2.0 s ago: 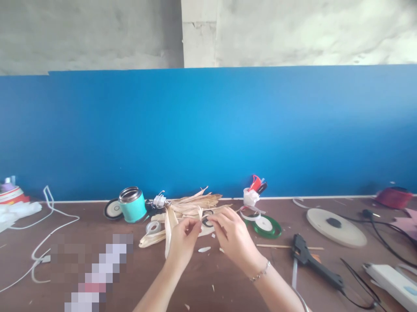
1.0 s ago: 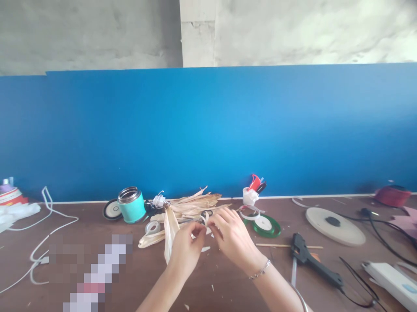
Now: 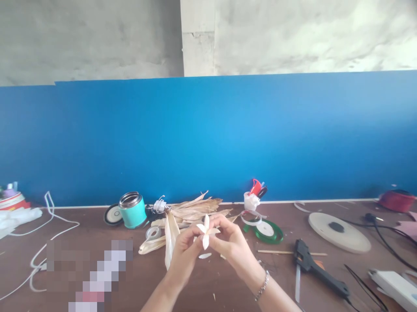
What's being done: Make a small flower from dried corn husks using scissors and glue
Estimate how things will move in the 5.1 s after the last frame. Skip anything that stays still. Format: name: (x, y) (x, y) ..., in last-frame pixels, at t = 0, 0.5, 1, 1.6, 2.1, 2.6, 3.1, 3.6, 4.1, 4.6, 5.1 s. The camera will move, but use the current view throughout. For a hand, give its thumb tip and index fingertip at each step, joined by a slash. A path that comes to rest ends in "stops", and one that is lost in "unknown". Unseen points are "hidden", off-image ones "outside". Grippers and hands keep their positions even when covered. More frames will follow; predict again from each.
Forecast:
left hand: (206, 235)/(205, 241) (206, 237)/(207, 247) (207, 237)/(208, 245) (202, 234)/(204, 240) (205, 234)/(206, 230) (206, 230)/(204, 237) (206, 234)/(204, 239) (204, 237)/(206, 241) (206, 240)/(206, 246) (206, 236)/(210, 235) (204, 236)/(205, 241)
right hand: (204, 236)/(209, 235) (206, 241)/(210, 241) (207, 241)/(209, 241) (205, 236)/(208, 235) (208, 234)/(212, 237) (204, 235)/(209, 236) (207, 237)/(210, 242) (211, 238)/(212, 240) (212, 240)/(212, 245) (215, 235)/(213, 240) (218, 230)/(213, 233)

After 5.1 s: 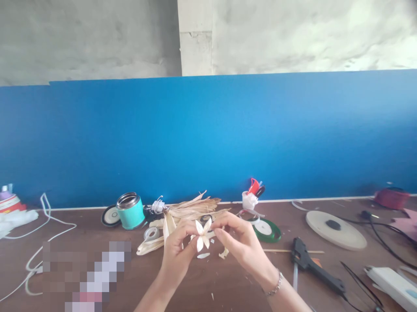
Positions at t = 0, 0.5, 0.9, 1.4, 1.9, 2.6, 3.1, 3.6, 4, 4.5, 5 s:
corn husk flower: (203, 234) (210, 241) (210, 242) (209, 251) (208, 255) (204, 247) (203, 245) (204, 246) (202, 230) (209, 237) (214, 238)
left hand: (201, 235)/(203, 241) (204, 240)/(206, 246) (206, 243)/(207, 248) (210, 251)/(206, 257) (210, 254)/(204, 261) (206, 244)/(202, 255) (203, 240)/(201, 252) (205, 242)/(202, 253) (202, 234)/(203, 241) (212, 243)/(212, 252) (212, 243)/(214, 248)
right hand: (215, 230)/(210, 233) (212, 247)/(215, 252) (214, 246)/(214, 252) (217, 255)/(217, 258) (218, 259)/(217, 265) (210, 253)/(215, 264) (209, 250)/(214, 263) (211, 247)/(212, 254) (241, 226)/(247, 238) (216, 241)/(210, 240) (210, 247)/(215, 243)

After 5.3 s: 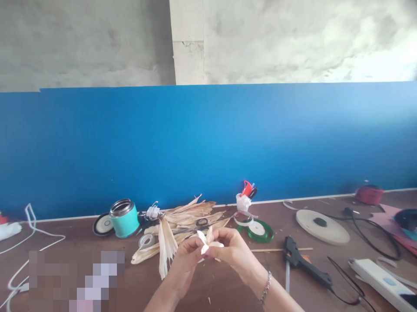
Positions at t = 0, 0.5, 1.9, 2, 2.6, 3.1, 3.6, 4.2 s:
corn husk flower: (208, 244) (206, 247) (199, 227) (198, 226) (193, 222) (194, 222) (195, 222) (197, 225)
black hot glue gun: (301, 263) (301, 263) (295, 237) (286, 231) (218, 247) (217, 245) (218, 244) (220, 247)
left hand: (207, 246)/(206, 256) (207, 250)/(206, 254) (201, 232)/(203, 242) (200, 231)/(202, 242) (194, 228)/(197, 240) (195, 228)/(198, 240) (196, 228)/(199, 239) (198, 231)/(201, 240)
right hand: (203, 253)/(210, 247) (204, 258)/(206, 251) (300, 248)/(296, 244) (284, 240)/(283, 237) (221, 251)/(219, 253) (222, 249)/(219, 252) (223, 252)/(220, 247) (221, 250)/(223, 253)

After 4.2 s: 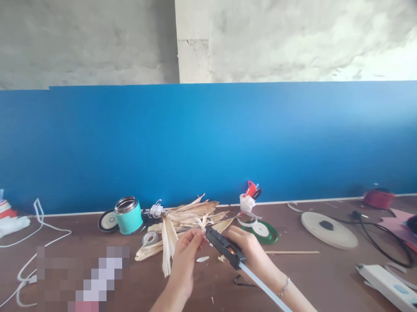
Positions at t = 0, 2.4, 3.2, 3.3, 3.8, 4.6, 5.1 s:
corn husk flower: (201, 224) (192, 218) (189, 218) (189, 218) (194, 220) (200, 225) (203, 228)
black hot glue gun: (226, 247) (299, 260) (303, 263) stops
single corn husk petal: (203, 259) (203, 259) (201, 254) (201, 244) (207, 232) (209, 228) (211, 229)
left hand: (202, 230)/(205, 239) (194, 224)/(195, 235) (191, 222)/(193, 233) (192, 222)/(192, 235) (197, 226)/(197, 233) (199, 231)/(200, 236) (201, 234)/(203, 238)
right hand: (225, 250)/(228, 253) (317, 271)/(305, 262) (209, 258)/(205, 260) (205, 250)/(203, 251) (211, 236)/(211, 237) (215, 230)/(213, 235) (213, 230)/(213, 234)

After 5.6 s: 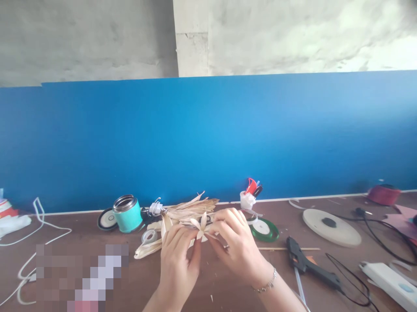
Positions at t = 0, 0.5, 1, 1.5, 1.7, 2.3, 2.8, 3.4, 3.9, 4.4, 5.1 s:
corn husk flower: (202, 231) (203, 231) (203, 228) (200, 231) (199, 232) (195, 227) (197, 229) (197, 231) (193, 230) (198, 236) (201, 236)
right hand: (213, 229)/(210, 236) (213, 231)/(209, 237) (212, 231)/(208, 238) (213, 237)/(208, 245) (211, 241)/(208, 249) (204, 233)/(204, 237) (203, 234)/(200, 240) (203, 237)/(198, 241) (208, 235)/(200, 241) (198, 239)/(203, 246) (203, 234)/(207, 245)

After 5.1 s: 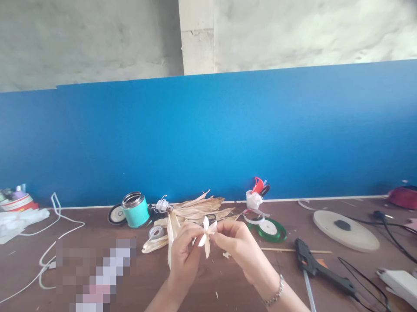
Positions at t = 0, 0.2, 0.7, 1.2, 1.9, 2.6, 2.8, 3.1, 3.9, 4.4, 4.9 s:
corn husk flower: (207, 234) (207, 234) (206, 236) (212, 239) (223, 262) (218, 259) (214, 266) (212, 268) (207, 237) (205, 244) (207, 244)
left hand: (201, 239)/(209, 237) (202, 238)/(209, 239) (203, 239)/(208, 243) (205, 239)/(210, 247) (216, 258)/(222, 266) (221, 262)/(220, 267) (221, 271)/(217, 277) (220, 273)/(218, 278) (209, 238)/(210, 245) (211, 248)/(203, 248) (207, 243)/(206, 251)
right hand: (208, 232)/(212, 243) (209, 233)/(213, 242) (210, 237)/(215, 242) (215, 234)/(214, 231) (233, 257)/(223, 262) (226, 262)/(212, 249) (223, 230)/(213, 233) (218, 245)/(213, 249) (214, 233)/(216, 243) (210, 240)/(213, 246) (214, 244)/(210, 245)

